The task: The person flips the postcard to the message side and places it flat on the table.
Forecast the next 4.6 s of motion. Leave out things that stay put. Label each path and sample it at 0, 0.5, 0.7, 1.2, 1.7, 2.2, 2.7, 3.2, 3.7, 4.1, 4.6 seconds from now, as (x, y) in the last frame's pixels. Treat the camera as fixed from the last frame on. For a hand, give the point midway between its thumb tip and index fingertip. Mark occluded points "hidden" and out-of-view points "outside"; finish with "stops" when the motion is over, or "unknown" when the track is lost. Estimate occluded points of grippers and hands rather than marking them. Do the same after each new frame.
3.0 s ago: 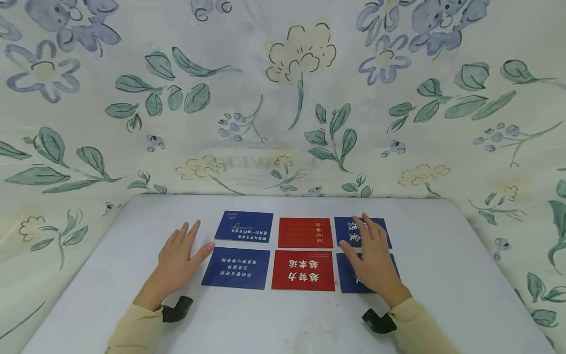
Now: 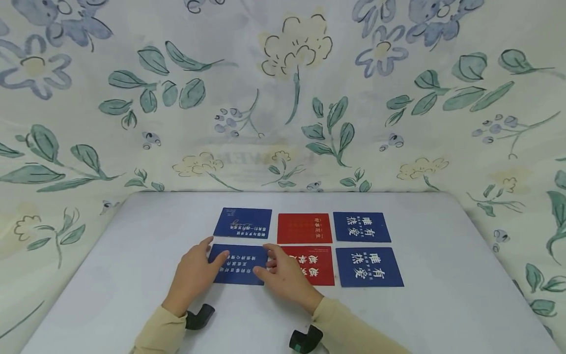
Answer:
blue postcard with three lines of white text and a white back: (237, 265) (237, 263) (237, 260) (235, 256) (236, 254) (235, 253) (234, 253) (234, 250) (235, 247) (234, 246) (234, 242)
left hand: (205, 244) (205, 244) (203, 243) (197, 239) (194, 240) (194, 240) (192, 238) (192, 236) stops
right hand: (245, 255) (245, 256) (246, 256) (250, 249) stops

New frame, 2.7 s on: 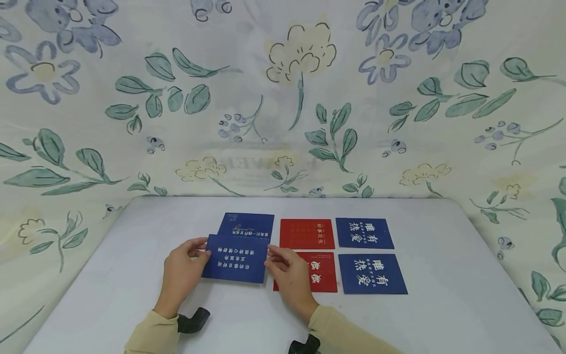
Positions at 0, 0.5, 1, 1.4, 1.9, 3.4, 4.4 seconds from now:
blue postcard with three lines of white text and a white back: (236, 258) (237, 254) (237, 252) (237, 250) (237, 246) stops

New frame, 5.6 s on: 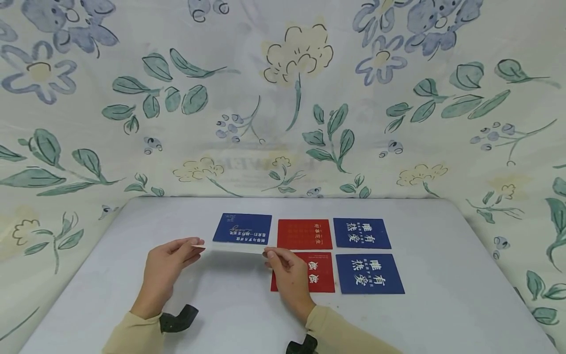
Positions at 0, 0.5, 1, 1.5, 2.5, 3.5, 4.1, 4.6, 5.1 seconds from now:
blue postcard with three lines of white text and a white back: (233, 248) (232, 249) (230, 252) (230, 253) (231, 256) (230, 262) stops
left hand: (186, 237) (188, 240) (189, 242) (187, 245) (188, 247) (189, 252) stops
right hand: (254, 250) (254, 251) (252, 252) (251, 253) (249, 255) (248, 256) (245, 259) stops

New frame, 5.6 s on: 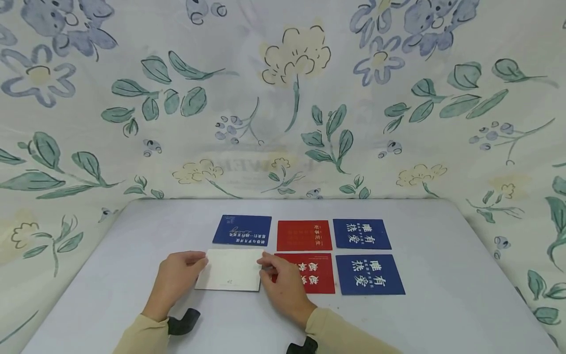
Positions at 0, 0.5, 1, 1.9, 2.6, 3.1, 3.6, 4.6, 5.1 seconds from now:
left hand: (193, 257) (193, 257) (194, 258) (192, 256) (192, 244) (198, 230) (204, 220) (211, 218) (211, 219)
right hand: (245, 265) (244, 267) (244, 267) (243, 264) (248, 247) (254, 232) (252, 225) stops

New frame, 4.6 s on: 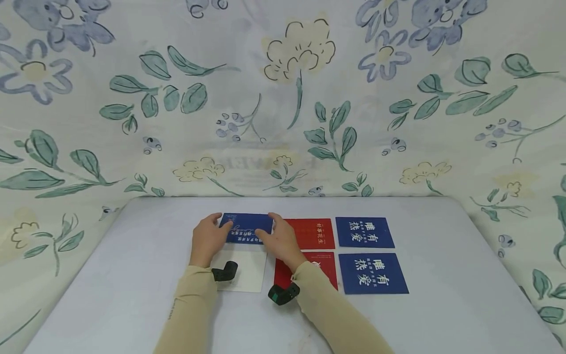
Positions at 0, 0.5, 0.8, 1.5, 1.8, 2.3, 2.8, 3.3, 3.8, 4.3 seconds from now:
blue postcard with gold script, white text and a white back: (246, 228) (246, 228) (246, 228) (245, 224) (245, 224) (246, 220) (246, 219) stops

